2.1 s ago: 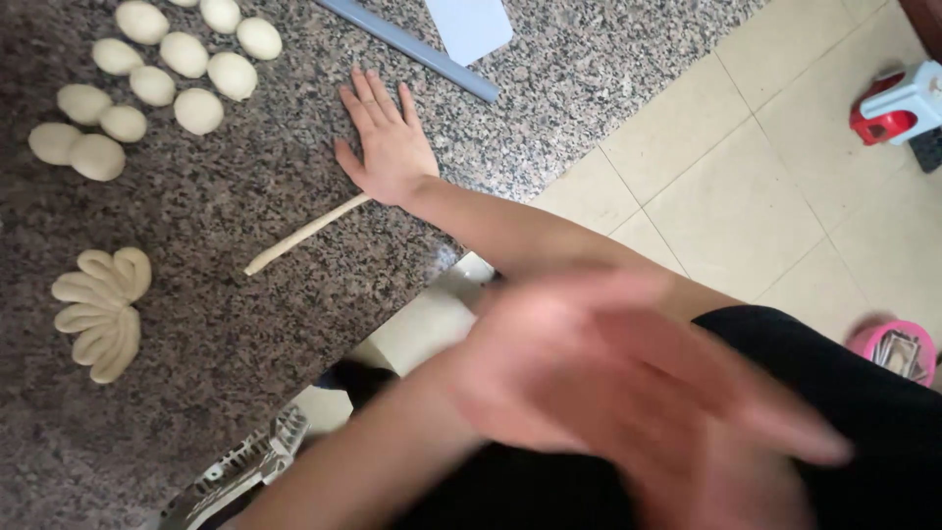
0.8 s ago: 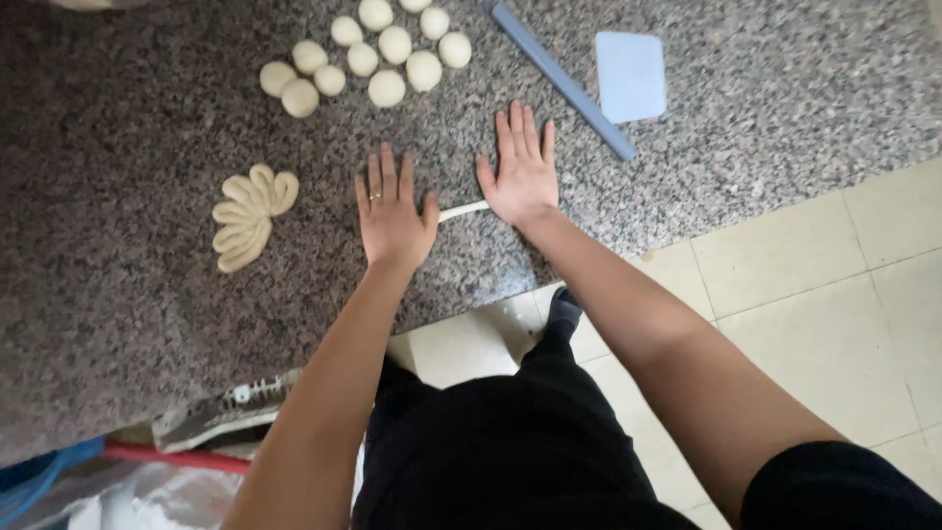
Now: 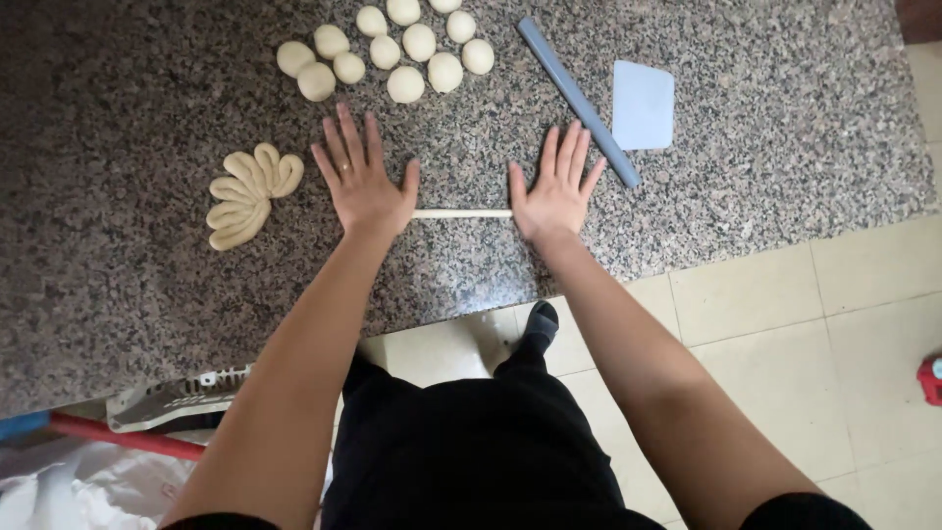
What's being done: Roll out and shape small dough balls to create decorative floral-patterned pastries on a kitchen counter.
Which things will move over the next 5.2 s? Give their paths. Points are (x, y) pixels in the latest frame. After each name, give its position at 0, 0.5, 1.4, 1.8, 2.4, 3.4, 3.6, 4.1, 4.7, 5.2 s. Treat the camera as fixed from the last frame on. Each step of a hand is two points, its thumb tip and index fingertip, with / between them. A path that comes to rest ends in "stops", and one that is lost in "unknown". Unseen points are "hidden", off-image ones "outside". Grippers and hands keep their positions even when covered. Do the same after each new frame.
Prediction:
rolled dough strand: (462, 213) (465, 258) (433, 234) (451, 246) (451, 246) (440, 229) (444, 260) (438, 235) (440, 236) (479, 231)
left hand: (416, 157)/(367, 117) (422, 255)/(399, 212) (419, 179)/(401, 150) (419, 225)/(412, 185) (423, 233)/(415, 189) (431, 200)/(410, 156) (436, 260)/(429, 215) (416, 247)/(400, 207) (402, 226)/(392, 194) (449, 194)/(437, 171)
right hand: (509, 163)/(552, 129) (516, 244)/(538, 199) (428, 179)/(435, 140) (431, 224)/(433, 184) (429, 235)/(431, 192) (434, 210)/(434, 164) (442, 258)/(436, 211) (445, 206)/(458, 157) (450, 201)/(458, 161) (521, 173)/(534, 142)

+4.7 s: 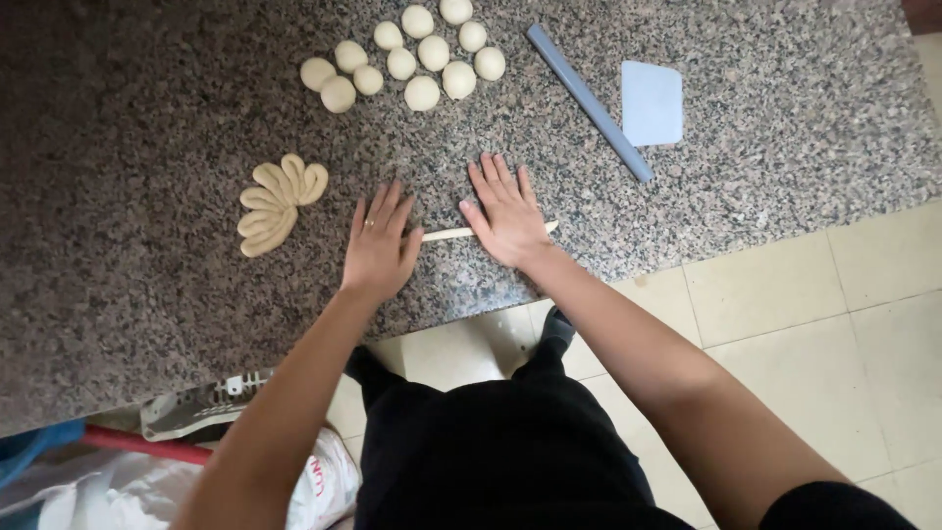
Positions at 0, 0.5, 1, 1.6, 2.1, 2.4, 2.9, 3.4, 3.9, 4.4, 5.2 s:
rolled dough strand: (456, 233) (494, 227) (496, 232) (489, 233) (482, 230) (482, 229) (498, 226) (491, 245) (489, 246) (501, 229) (471, 212)
left hand: (420, 223)/(410, 194) (465, 191)/(452, 171) (470, 215)/(449, 181) (446, 236)/(421, 205) (414, 252)/(412, 236) (406, 245)/(403, 240) (443, 208)/(455, 199) (478, 209)/(487, 173) (495, 206)/(474, 128) (465, 183)/(514, 184) (464, 229)/(451, 182)
right hand: (465, 198)/(472, 161) (533, 169)/(545, 140) (522, 169)/(551, 132) (523, 179)/(554, 131) (573, 197)/(579, 174) (573, 231)/(577, 226) (555, 219)/(552, 210) (516, 222)/(503, 193) (512, 227)/(496, 202) (525, 198)/(521, 193) (524, 224)/(533, 225)

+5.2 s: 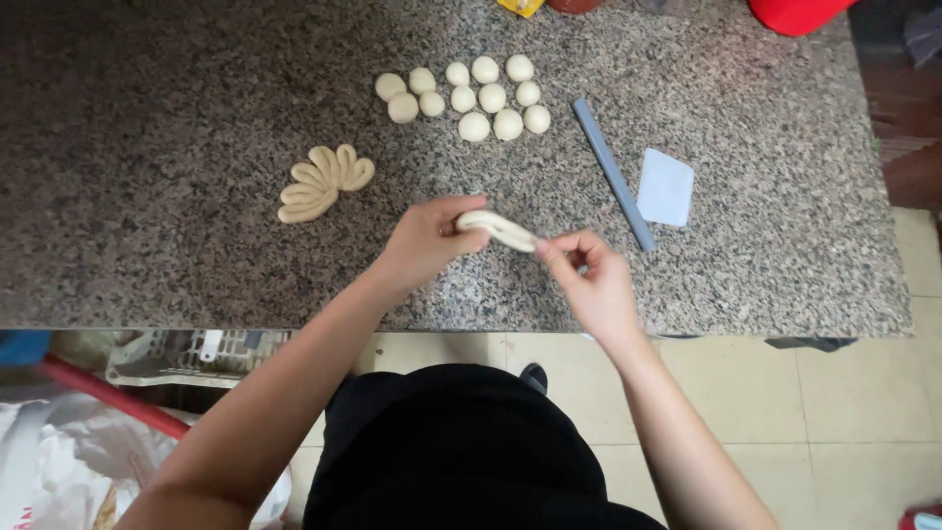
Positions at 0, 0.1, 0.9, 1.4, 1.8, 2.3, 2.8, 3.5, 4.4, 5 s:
rolled dough strand: (497, 228) (483, 240) (419, 190) (403, 185) (408, 189) (389, 181) (389, 180) (389, 167) stops
left hand: (487, 243)/(483, 205) (482, 254)/(473, 218) (422, 204)/(438, 190) (364, 194)/(358, 196) (390, 216)/(386, 203) (362, 197)/(359, 190) (359, 193)/(358, 192) (385, 190)/(372, 188) (393, 207)/(390, 194) (391, 212)/(387, 188)
right hand: (539, 248)/(544, 253) (519, 260)/(527, 266) (405, 213)/(420, 224) (411, 207)/(402, 201) (429, 187)/(423, 173) (413, 179)/(411, 171) (413, 180)/(409, 169) (407, 162)/(400, 153) (407, 143)/(410, 148) (418, 159)/(416, 151)

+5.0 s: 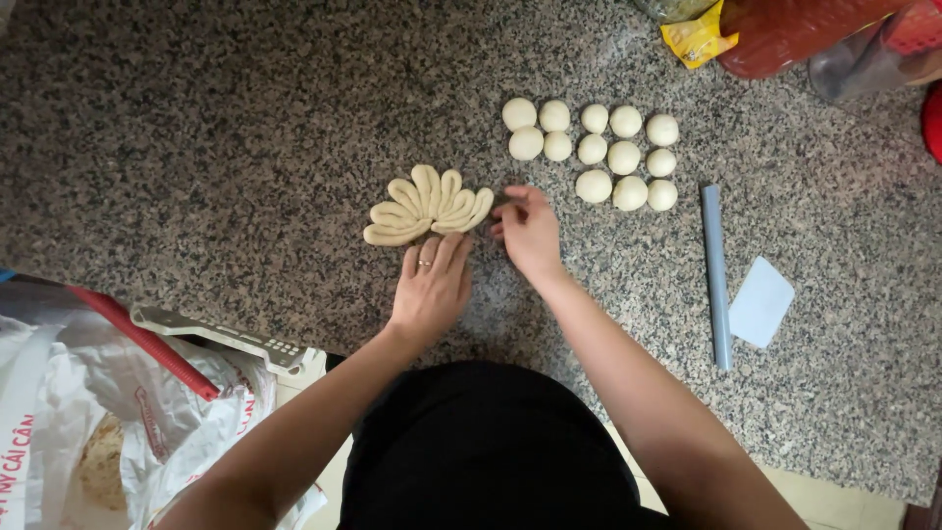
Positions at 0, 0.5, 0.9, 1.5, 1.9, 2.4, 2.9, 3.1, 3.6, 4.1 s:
small dough ball: (556, 146) (556, 146) (556, 146) (556, 146) (556, 146) (556, 146) (556, 146) (556, 146) (556, 146) (535, 135)
left hand: (465, 265)/(469, 239) (436, 265)/(432, 231) (435, 257)/(431, 221) (439, 253)/(428, 216) (443, 255)/(427, 214) (447, 269)/(421, 221) (444, 286)/(436, 237) (442, 287)/(434, 239) (442, 280)/(437, 233) (445, 275)/(439, 231)
right hand: (510, 207)/(508, 191) (467, 241)/(464, 229) (453, 247)/(448, 234) (518, 246)/(507, 242) (539, 252)/(529, 251) (538, 244)/(539, 235) (533, 245)/(535, 236) (533, 245)/(534, 237) (565, 226)/(561, 219) (531, 158)/(538, 125)

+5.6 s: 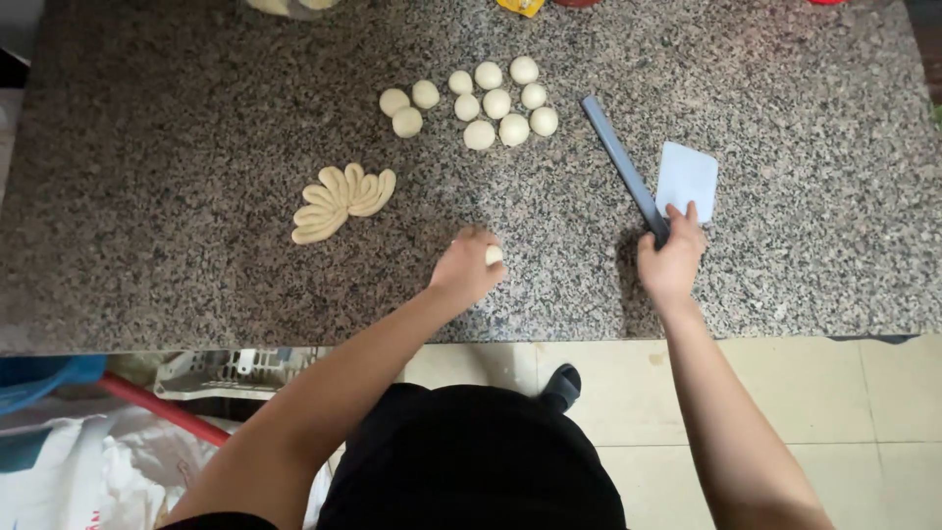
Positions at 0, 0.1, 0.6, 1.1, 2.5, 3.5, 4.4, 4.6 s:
small dough ball: (493, 255) (509, 246) hidden hidden (494, 211) (499, 221) (503, 241) (508, 237)
blue-gray rolling pin: (629, 174) (624, 176) (642, 199) (644, 211) (493, 201) (493, 240) (498, 266) (499, 247)
left hand: (497, 265)/(493, 245) (514, 259)/(507, 237) (558, 235)/(555, 202) (556, 218)/(528, 167) (456, 176)/(441, 127) (459, 249)/(447, 214) (472, 266)/(461, 232) (479, 245)/(464, 208)
right hand: (646, 239)/(664, 209) (642, 240)/(658, 208) (638, 274)/(644, 266) (624, 270)/(630, 267) (525, 160)/(547, 131) (529, 242)/(545, 208) (525, 284)/(535, 268) (530, 256)/(543, 247)

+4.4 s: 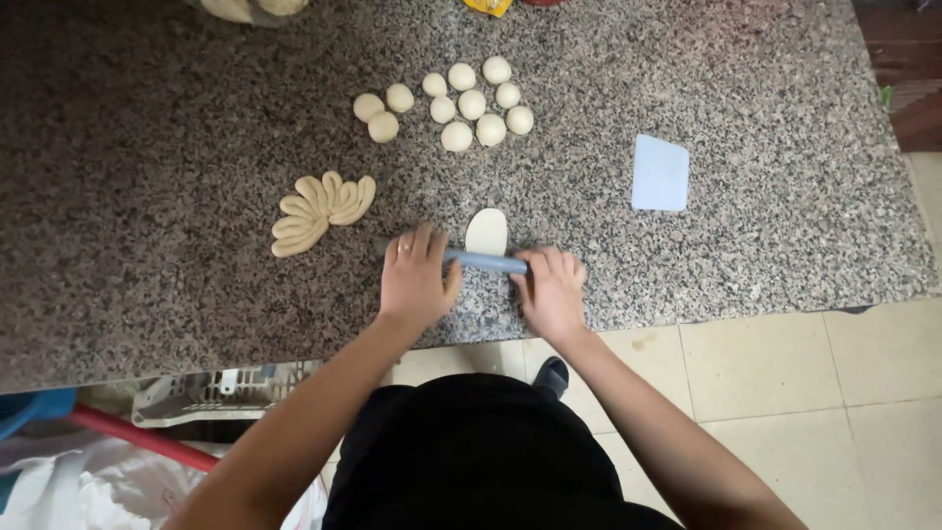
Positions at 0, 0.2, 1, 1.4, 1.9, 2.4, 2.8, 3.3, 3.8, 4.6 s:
blue-gray rolling pin: (483, 261) (482, 243) (484, 215) (485, 222) (477, 250) (474, 280) (475, 281) (478, 266) (481, 234) (484, 215)
left hand: (456, 263)/(443, 230) (462, 241)/(444, 205) (468, 177)/(441, 130) (463, 193)/(439, 146) (452, 240)/(442, 210) (441, 291)/(437, 251) (439, 294)/(437, 255) (444, 270)/(441, 231) (450, 206)/(445, 164) (457, 178)/(442, 123)
right hand: (510, 276)/(519, 259) (513, 249)/(526, 239) (510, 171)/(532, 141) (510, 195)/(533, 162) (510, 253)/(541, 221) (508, 307)/(536, 270) (512, 307)/(536, 272) (516, 277)/(537, 247) (514, 207)/(533, 185) (518, 171)/(546, 145)

